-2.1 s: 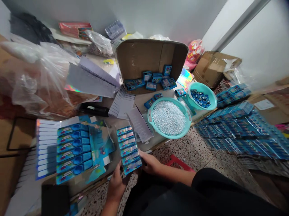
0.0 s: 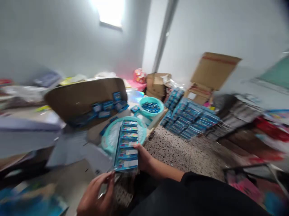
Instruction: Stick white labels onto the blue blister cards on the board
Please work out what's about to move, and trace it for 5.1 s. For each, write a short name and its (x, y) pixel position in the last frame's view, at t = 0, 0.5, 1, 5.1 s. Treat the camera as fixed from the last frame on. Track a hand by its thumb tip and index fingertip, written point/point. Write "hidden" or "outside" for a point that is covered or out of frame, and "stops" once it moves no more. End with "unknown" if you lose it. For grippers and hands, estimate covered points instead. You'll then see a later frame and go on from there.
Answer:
wrapped pack of blue blister cards: (128, 146) (177, 122) (175, 105) hidden
left hand: (114, 179)/(113, 174) (161, 125)/(158, 123) (174, 106)/(173, 108) unknown
right hand: (133, 146)/(125, 149) (180, 121)/(174, 121) (178, 102)/(180, 101) (81, 154)/(70, 143)

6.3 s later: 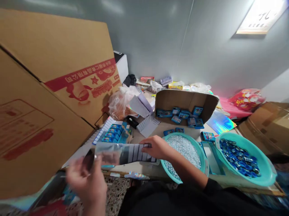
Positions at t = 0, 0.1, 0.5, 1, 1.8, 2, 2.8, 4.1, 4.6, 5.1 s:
white label sheet with holographic face: (127, 154) (127, 157) (115, 150) (114, 132) (142, 144) (142, 144) (142, 144) (142, 144) (144, 151) (145, 152)
small shiny label strip: hidden hidden hidden (101, 138) (93, 136) (95, 135) (126, 174) (137, 176) hidden hidden
right hand: (143, 150)/(138, 147) (141, 151)/(136, 150) (127, 148)/(122, 145) (127, 135)/(128, 134) (92, 143)/(99, 132) (95, 142)/(102, 132) (128, 174)/(128, 179) (139, 181)/(138, 180) (143, 153)/(145, 149) (145, 158)/(150, 150)

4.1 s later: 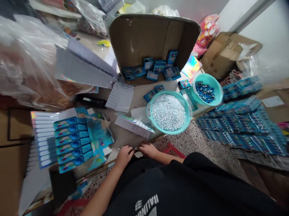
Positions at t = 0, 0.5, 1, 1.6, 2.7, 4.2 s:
white label sheet with holographic face: (134, 125) (133, 128) (133, 127) (111, 171) (132, 137) hidden
small shiny label strip: hidden hidden hidden hidden (9, 215) outside
left hand: (134, 150)/(133, 154) (123, 140)/(126, 139) (128, 144)/(130, 142) (94, 175)/(108, 167) outside/(9, 206) (34, 204)/(24, 175)
right hand: (140, 151)/(138, 151) (133, 131)/(133, 125) (137, 133)/(137, 123) (112, 170)/(119, 167) (127, 123)/(126, 119) (40, 197)/outside

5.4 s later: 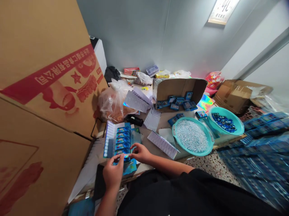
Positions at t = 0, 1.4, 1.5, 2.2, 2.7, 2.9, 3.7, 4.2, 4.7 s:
white label sheet with holographic face: (163, 145) (162, 141) (162, 142) (161, 149) (157, 143) (159, 139) (166, 138) stops
small shiny label strip: hidden hidden hidden hidden (153, 145) (135, 146) (137, 150) (136, 143) (134, 140)
left hand: (124, 154)/(122, 156) (144, 151)/(145, 147) (151, 151)/(153, 146) (159, 149)/(167, 147) (157, 152)/(159, 152) (142, 147)/(139, 146) (137, 152)/(134, 154) (133, 151)/(131, 153) (134, 145)/(134, 146)
right hand: (125, 157)/(130, 150) (165, 147)/(167, 138) (167, 147)/(167, 140) (173, 153)/(166, 147) (172, 148)/(167, 142) (168, 141)/(165, 137) (142, 139)/(141, 142) (137, 143)/(135, 145) (138, 135)/(137, 138)

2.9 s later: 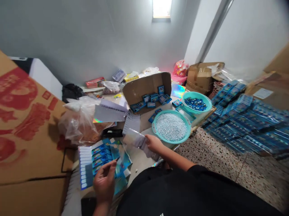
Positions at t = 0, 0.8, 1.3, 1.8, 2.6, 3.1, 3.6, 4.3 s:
white label sheet with holographic face: (141, 143) (150, 138) (150, 138) (150, 138) (150, 138) (150, 138) (150, 138) (146, 141)
small shiny label strip: (114, 162) (112, 168) (108, 161) (106, 157) (99, 167) (104, 174) (105, 176) (105, 176)
left hand: (115, 162)/(114, 162) (107, 172)/(107, 174) (101, 173)/(102, 175) (103, 165)/(107, 165) (92, 166)/(96, 168) (98, 175)/(99, 174) (93, 177)/(93, 179) (111, 181)/(102, 179)
right hand: (147, 142)/(145, 139) (107, 156)/(113, 158) (102, 163)/(106, 164) (104, 153)/(108, 155) (102, 163)/(97, 160) (110, 170)/(110, 167) (120, 162)/(124, 159) (142, 142)/(142, 139)

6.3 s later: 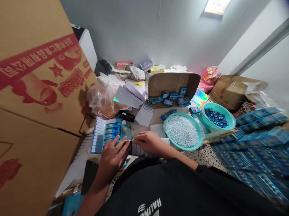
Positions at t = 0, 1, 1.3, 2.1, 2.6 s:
white label sheet with holographic face: (141, 148) (154, 142) (153, 139) stops
small shiny label strip: hidden (107, 142) (109, 139) (141, 163) (138, 166)
left hand: (127, 149)/(129, 142) (99, 142)/(97, 144) (102, 137)/(100, 139) (140, 161)/(137, 163) (136, 166)/(135, 169)
right hand: (134, 142)/(134, 145) (148, 130)/(147, 126) (114, 137)/(115, 132) (144, 163)/(143, 164) (140, 168)/(141, 165)

